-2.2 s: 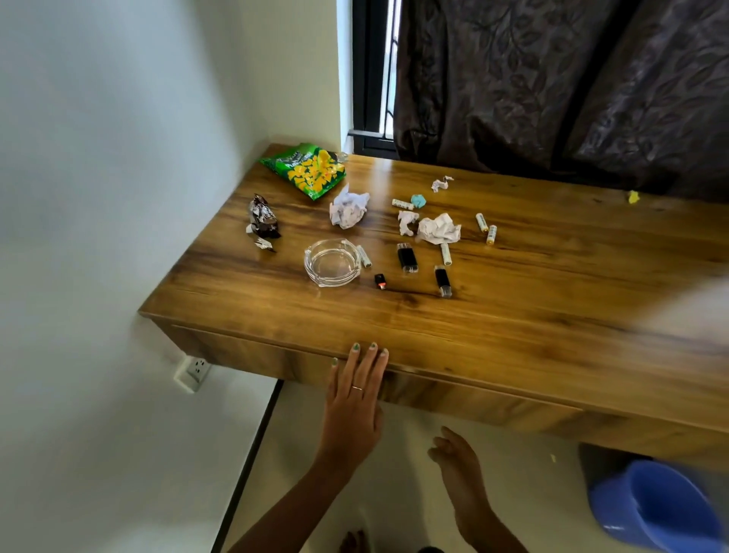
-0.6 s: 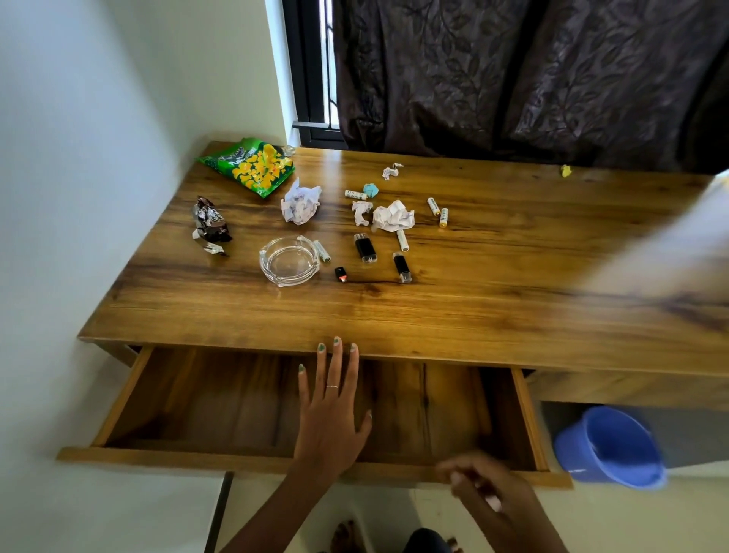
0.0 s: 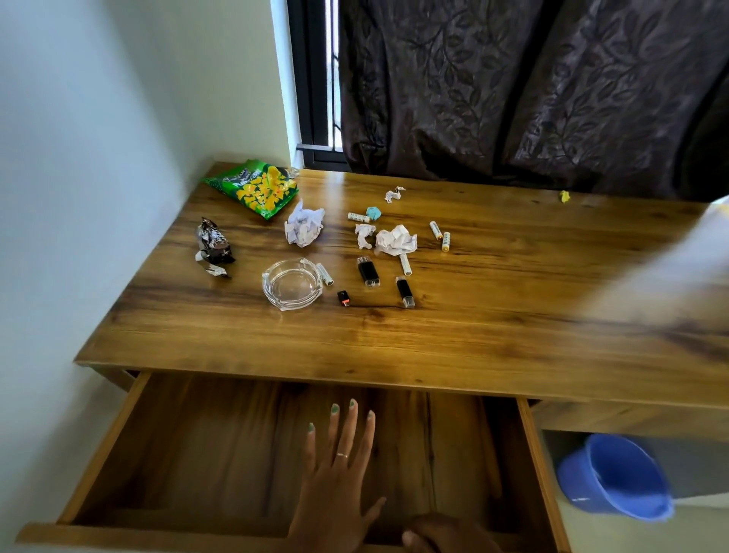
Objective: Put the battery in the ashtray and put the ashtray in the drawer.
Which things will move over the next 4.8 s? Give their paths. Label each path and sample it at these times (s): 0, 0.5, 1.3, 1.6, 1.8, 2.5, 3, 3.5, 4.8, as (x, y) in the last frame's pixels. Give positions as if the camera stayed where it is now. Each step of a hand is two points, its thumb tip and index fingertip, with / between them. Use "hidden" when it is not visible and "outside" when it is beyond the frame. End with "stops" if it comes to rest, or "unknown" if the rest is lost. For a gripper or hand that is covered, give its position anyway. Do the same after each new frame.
white battery: (447, 242) (447, 242) (447, 237) (453, 241) (410, 260) (345, 327) (345, 318) (337, 324) (330, 325)
white battery: (435, 230) (435, 230) (435, 230) (435, 230) (435, 230) (434, 228) (431, 227) (347, 319) (339, 322)
white battery: (406, 263) (406, 263) (406, 263) (406, 263) (406, 263) (406, 263) (406, 263) (406, 263) (349, 319)

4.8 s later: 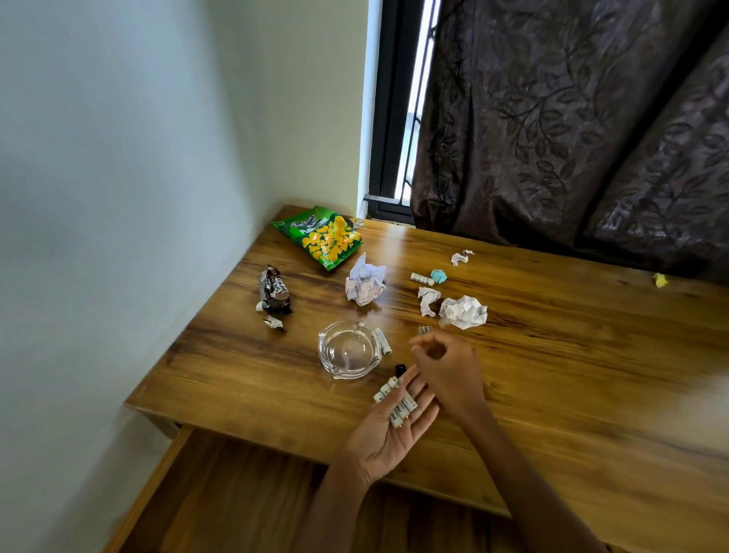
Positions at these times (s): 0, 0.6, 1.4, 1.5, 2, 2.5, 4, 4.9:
white battery: (388, 410) (372, 410) (372, 409) (372, 409) (374, 409) (377, 416) hidden hidden
white battery: (395, 402) (379, 404) (382, 402) (381, 401) (383, 402) (385, 407) hidden hidden
white battery: (404, 396) (388, 396) (392, 399) (392, 398) (393, 399) (394, 401) hidden hidden
white battery: (383, 341) (393, 328) (400, 393) (400, 394) (402, 394) (405, 401) hidden hidden
white battery: (421, 278) (421, 278) (419, 278) (420, 278) (410, 293) (408, 384) hidden hidden
left hand: (408, 385)/(424, 374) (386, 387)/(404, 373) (405, 398)/(416, 385) (404, 396)/(416, 383) (398, 388)/(414, 379) (403, 395)/(414, 389) (356, 324)/(368, 325) (340, 361)/(319, 331)
right hand: (416, 347)/(408, 345) (395, 339)/(387, 322) (417, 274)/(412, 273) (420, 275)/(417, 273) (402, 289)/(403, 282) (404, 384)/(402, 366) (360, 340)/(347, 331) (344, 358)/(332, 326)

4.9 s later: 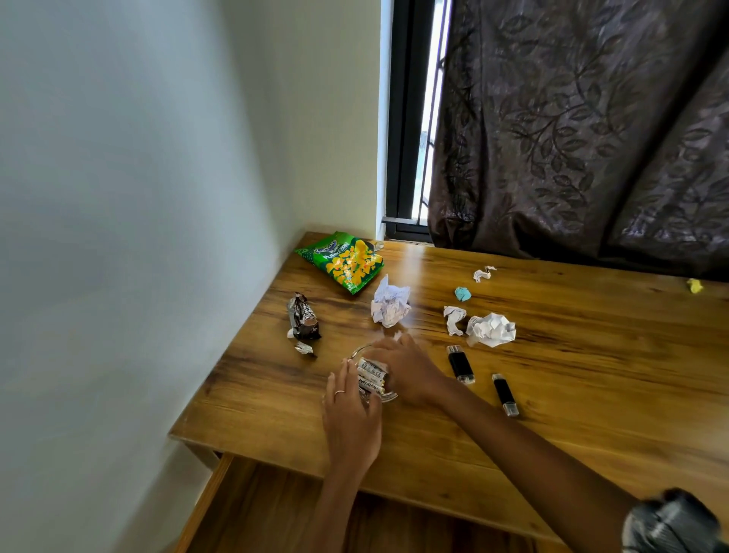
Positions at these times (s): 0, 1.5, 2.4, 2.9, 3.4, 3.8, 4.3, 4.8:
glass ashtray: (374, 375) (379, 376) (373, 373) (396, 427) outside outside outside outside
left hand: (372, 385)/(349, 355) (384, 396)/(358, 368) (396, 397)/(344, 357) (421, 463)/(367, 397) outside outside outside outside
right hand: (376, 381)/(361, 350) (407, 369)/(395, 369) (362, 394)/(376, 342) (384, 456)/(400, 378) outside/(514, 513) outside outside outside

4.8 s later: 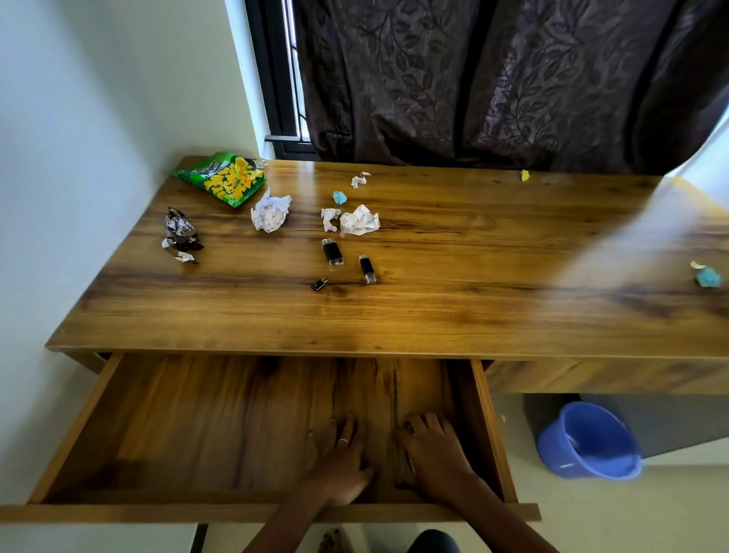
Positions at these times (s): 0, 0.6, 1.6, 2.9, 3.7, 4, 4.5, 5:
glass ashtray: (413, 456) hidden (440, 452) stops
slim black USB stick: (368, 269) (368, 269) (365, 271) (282, 316) (282, 332) (309, 410) (332, 434) (336, 446)
wide black USB stick: (333, 252) (333, 252) (333, 252) (310, 258) (294, 321) (322, 403) (341, 430) (346, 445)
small black and red USB adapter: (319, 284) (319, 284) (319, 284) (319, 284) (327, 292) (342, 315) (376, 450) (367, 474)
left hand: (376, 465)/(362, 415) (379, 436)/(382, 395) (302, 293)/(298, 284) (277, 291)/(306, 286) (290, 310)/(311, 299) (326, 387)/(346, 382) (348, 420)/(357, 418) (351, 432)/(361, 439)
right hand: (399, 473)/(396, 424) (391, 429)/(390, 403) (365, 275)/(367, 261) (307, 264)/(314, 247) (328, 294)/(320, 289) (340, 316)/(335, 308) (381, 448)/(368, 447) (366, 432)/(359, 415)

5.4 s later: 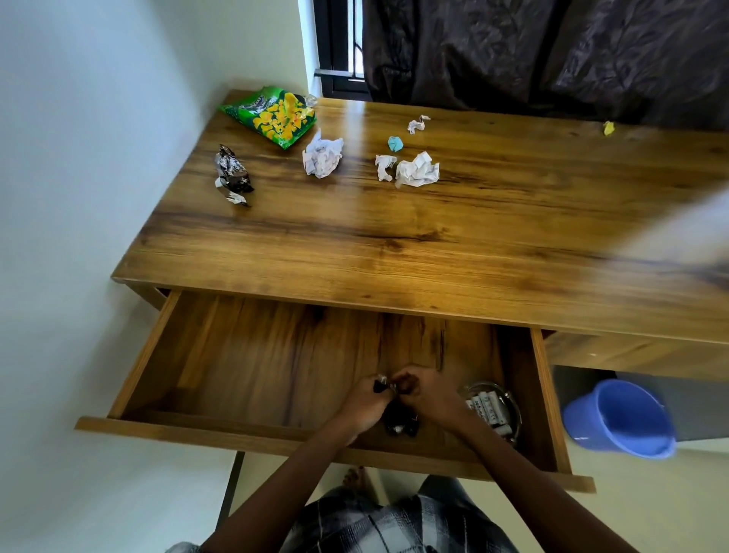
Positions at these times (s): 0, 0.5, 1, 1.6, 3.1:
wooden drawer: (339, 385) (339, 385) (339, 385) (339, 385) (349, 325)
slim black USB stick: (379, 387) (362, 386) (377, 413) (382, 414) hidden
left hand: (397, 386)/(400, 396) (372, 379)/(372, 391) (363, 404)/(370, 378) (378, 410)/(384, 388) (401, 327)/(388, 281)
right hand: (400, 394)/(391, 379) (413, 408)/(408, 390) (417, 402)/(406, 383) (412, 413)/(398, 387) (447, 346)/(451, 303)

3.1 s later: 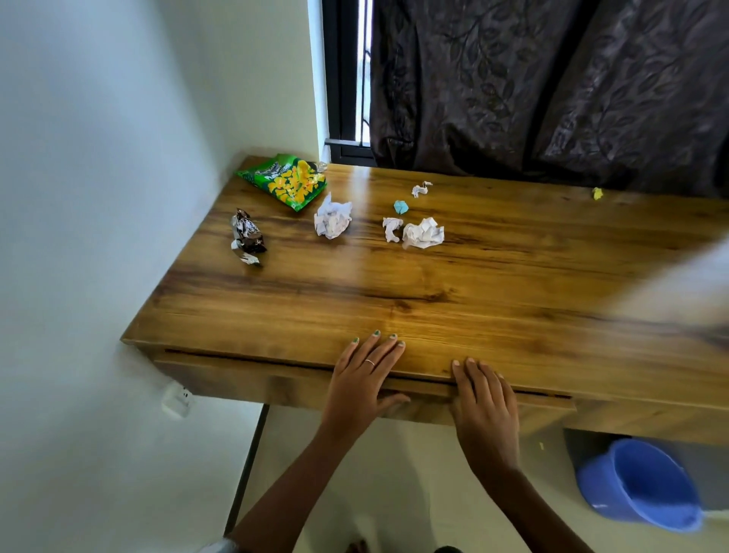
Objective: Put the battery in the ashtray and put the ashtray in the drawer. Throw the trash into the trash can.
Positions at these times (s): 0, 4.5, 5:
green snack bag: (287, 181) (263, 204) (285, 216)
right hand: (460, 411)/(463, 367) (273, 235)/(267, 226) (303, 209)/(298, 207)

